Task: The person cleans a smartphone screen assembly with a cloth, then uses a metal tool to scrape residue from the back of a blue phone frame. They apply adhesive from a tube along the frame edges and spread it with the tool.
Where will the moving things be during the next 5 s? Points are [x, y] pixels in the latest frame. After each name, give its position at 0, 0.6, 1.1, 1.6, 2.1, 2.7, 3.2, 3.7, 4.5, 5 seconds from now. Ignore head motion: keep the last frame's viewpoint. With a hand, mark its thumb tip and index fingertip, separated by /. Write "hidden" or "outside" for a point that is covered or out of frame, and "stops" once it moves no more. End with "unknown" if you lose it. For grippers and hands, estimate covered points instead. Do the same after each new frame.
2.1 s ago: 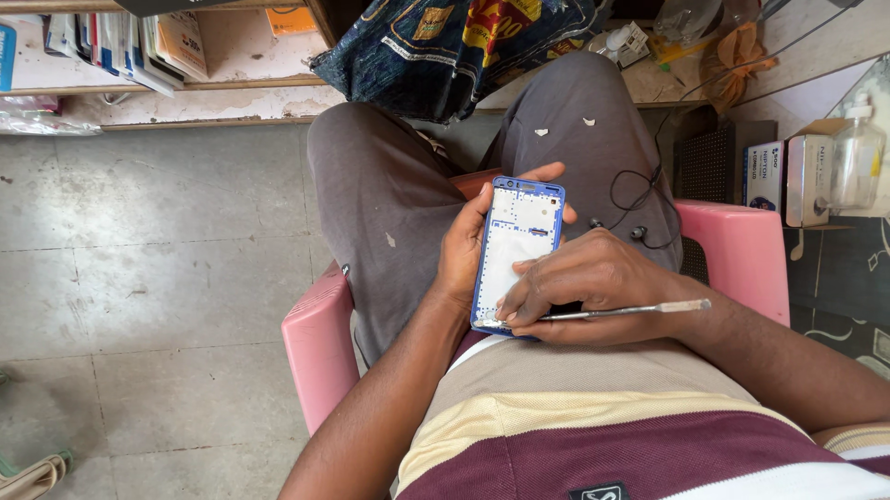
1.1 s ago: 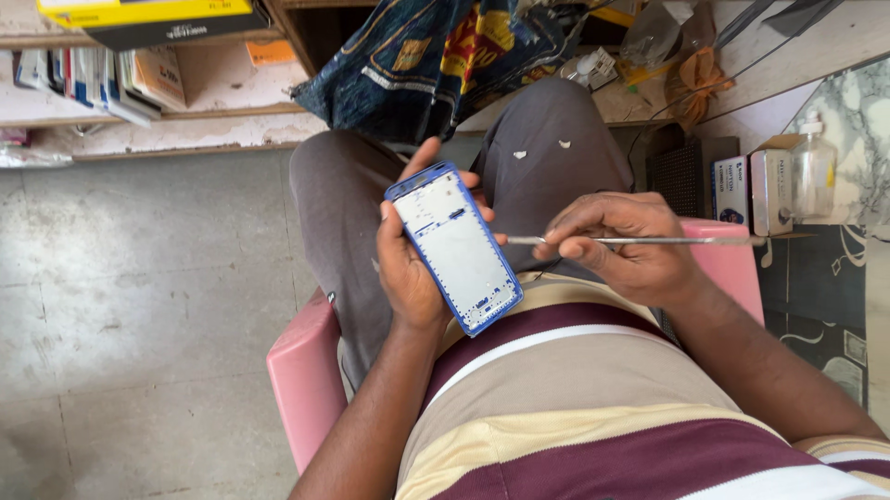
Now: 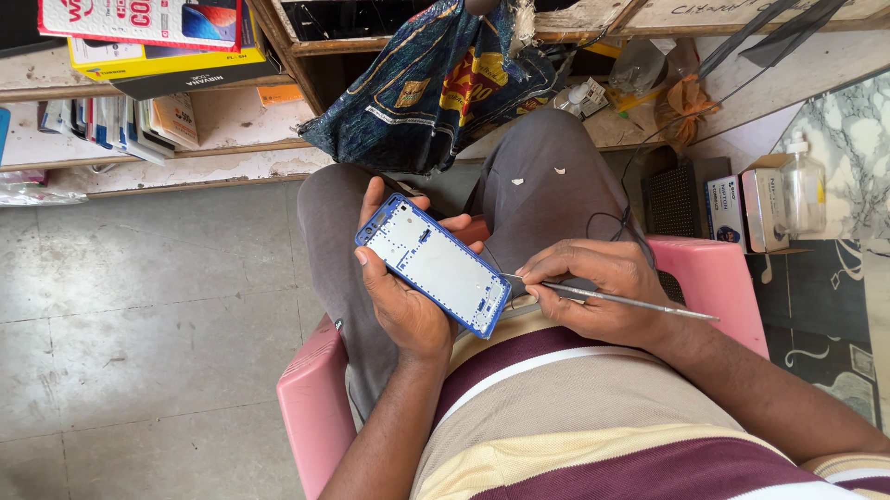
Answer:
blue phone frame: [432, 265] [432, 268] [439, 271] [450, 274] [456, 277] [463, 280] [471, 281] [478, 284] [477, 287] [508, 301]
thin metal scraping tool: [612, 297] [601, 337] [613, 337] [603, 333] [604, 335] [619, 299] [616, 297] [612, 299] [683, 271] [656, 276]
left hand: [354, 252]/[376, 184] [351, 265]/[370, 191] [361, 260]/[380, 189] [371, 260]/[395, 191] [387, 260]/[411, 191] [397, 261]/[423, 193] [402, 258]/[430, 194] [409, 256]/[439, 195] [388, 264]/[424, 182] [415, 311]/[435, 186]
right hand: [535, 292]/[534, 277] [525, 305]/[522, 292] [534, 309]/[541, 299] [527, 306]/[532, 295] [526, 304]/[530, 291] [534, 291]/[539, 276] [532, 288]/[535, 274] [531, 284]/[535, 268] [601, 235]/[603, 223] [578, 267]/[538, 266]

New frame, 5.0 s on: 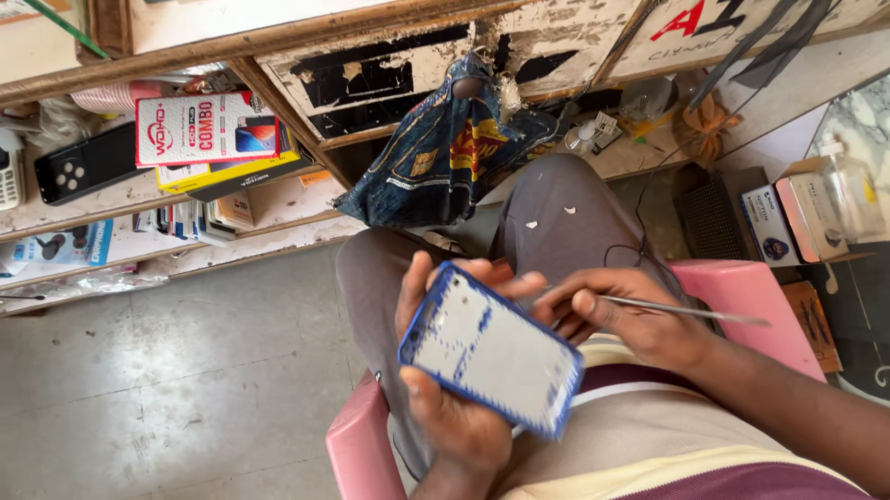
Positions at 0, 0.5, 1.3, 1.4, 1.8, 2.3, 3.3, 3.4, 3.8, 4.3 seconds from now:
blue phone frame: [489, 350] [508, 323] [522, 322] [520, 324] [534, 337] [535, 316] [520, 320] [522, 319] stops
thin metal scraping tool: [654, 306] [635, 272] [640, 288] [638, 295] [639, 298] [587, 354] [616, 344] [611, 342] stops
left hand: [401, 370]/[422, 254] [372, 377]/[436, 257] [488, 327]/[484, 265] [491, 330]/[492, 269] [545, 389]/[499, 274] [460, 356]/[556, 310] [457, 308]/[553, 319] [456, 308]/[555, 322] [466, 307]/[559, 332] [469, 308]/[561, 324]
right hand: [575, 305]/[542, 306] [558, 302]/[536, 291] [562, 306]/[543, 285] [557, 309]/[541, 282] [553, 329]/[534, 310] [545, 343]/[517, 335] [542, 327]/[533, 308] [540, 330]/[531, 313] [532, 321]/[529, 307] [532, 320]/[531, 306]

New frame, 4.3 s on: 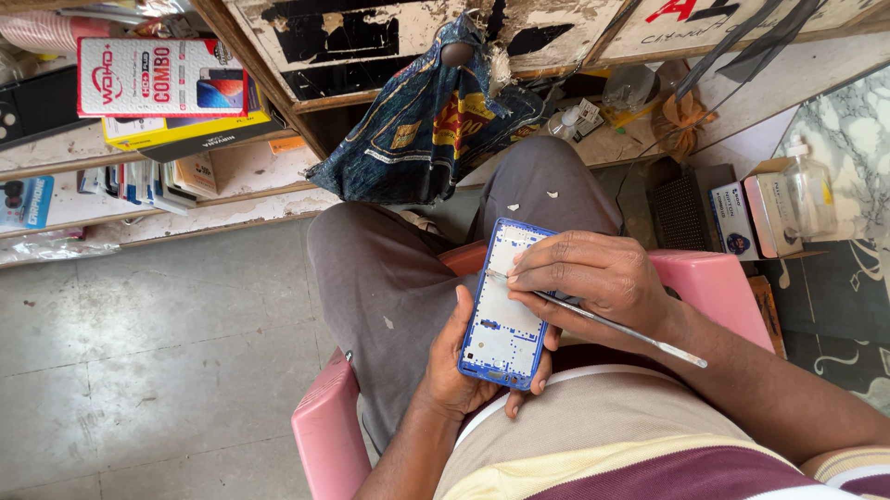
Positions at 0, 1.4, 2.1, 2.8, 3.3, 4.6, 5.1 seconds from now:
blue phone frame: [510, 303] [519, 307] [513, 303] [507, 299] [515, 304] [569, 320] [522, 303]
thin metal scraping tool: [597, 318] [609, 291] [609, 346] [586, 368] [605, 338] hidden hidden
left hand: [453, 284]/[545, 304] [470, 289]/[554, 314] [460, 286]/[545, 316] [456, 282]/[540, 308] [466, 284]/[549, 311] [491, 302]/[611, 305] [471, 286]/[559, 301]
right hand: [519, 298]/[519, 283] [535, 265]/[530, 251] [521, 340]/[514, 330] [513, 328]/[506, 315] [531, 316]/[521, 304] unknown

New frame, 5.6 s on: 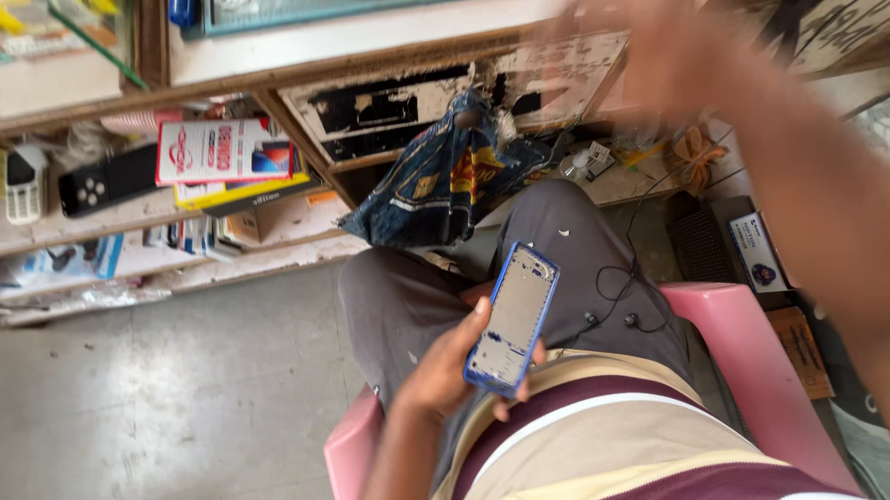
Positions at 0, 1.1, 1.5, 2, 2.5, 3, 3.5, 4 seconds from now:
blue phone frame: [512, 319] [513, 259] [514, 252] [514, 253] [511, 260] [504, 284] [517, 287] [505, 313]
left hand: [479, 298]/[533, 308] [533, 341]/[448, 183] [520, 319]/[454, 243] [502, 312]/[457, 249] [518, 336]/[448, 238] [514, 340]/[463, 257] [483, 349]/[457, 242] [409, 310]/[494, 240]
right hand: [557, 197]/[522, 133] [547, 245]/[566, 246] [553, 246]/[567, 249] [549, 245]/[562, 250] [548, 259]/[560, 261] [524, 304]/[519, 284] [528, 301]/[516, 276] [508, 299]/[484, 283]

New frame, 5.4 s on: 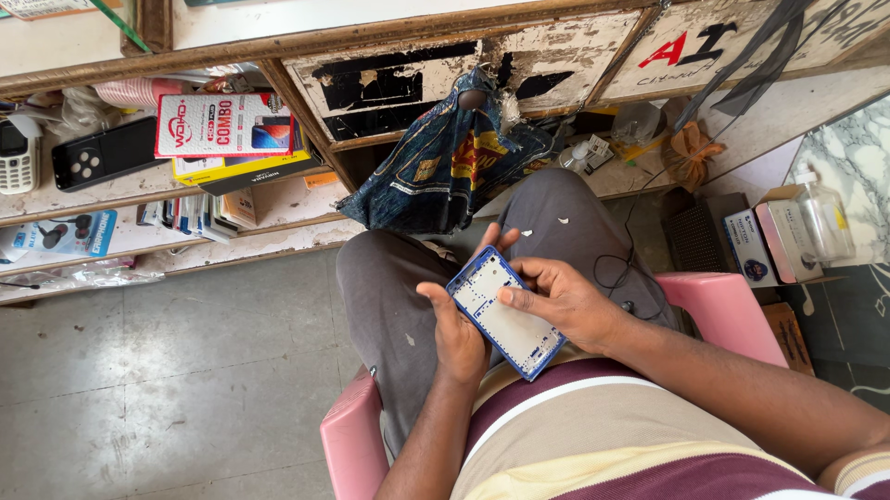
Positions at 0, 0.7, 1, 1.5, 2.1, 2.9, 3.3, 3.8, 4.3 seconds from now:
blue phone frame: [506, 312] [494, 307] [492, 304] [623, 395] [524, 318] [478, 304] [467, 304] [455, 295] [453, 291]
left hand: [419, 286]/[489, 230] [415, 292]/[462, 229] [418, 299]/[455, 223] [616, 415]/[586, 309] [483, 329]/[470, 225] [362, 294]/[448, 211] [370, 285]/[433, 219] [374, 257]/[434, 211] [401, 275]/[450, 208]
right hand: [503, 293]/[489, 284] [495, 348]/[488, 269] [503, 348]/[497, 264] [559, 411]/[587, 292] [525, 382]/[538, 257] [496, 356]/[490, 253] [490, 353]/[484, 254] outside outside

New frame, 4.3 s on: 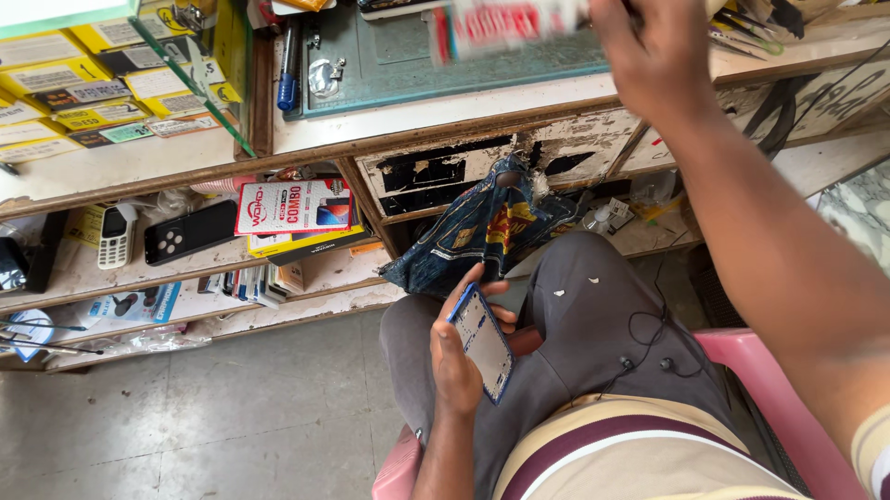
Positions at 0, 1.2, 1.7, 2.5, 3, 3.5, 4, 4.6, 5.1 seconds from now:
blue phone frame: [480, 342] [506, 362] [495, 357] [489, 351] [480, 350] [488, 347] [498, 353] [487, 353] [489, 354]
white and red T-7000 glue tube: [508, 24] [559, 282] [540, 273] [525, 267] [511, 263] [511, 269] [508, 283] [578, 244] [577, 262]
small white glue tube cap: hidden [607, 252] [588, 239] [603, 201] [576, 121] [548, 38] hidden hidden hidden
left hand: [435, 329]/[474, 267] [444, 319]/[513, 289] [432, 324]/[496, 284] [422, 323]/[484, 278] [410, 322]/[473, 277] [427, 319]/[480, 279] [445, 323]/[488, 284] [419, 311]/[487, 279] [413, 313]/[489, 280]
right hand: [596, 16]/[599, 47] [599, 263]/[597, 248] [590, 256]/[582, 238] [592, 214]/[582, 198] [529, 42]/[532, 31] [542, 239]/[544, 233] [529, 282]/[506, 258] [596, 212]/[569, 199] [612, 214]/[582, 224]

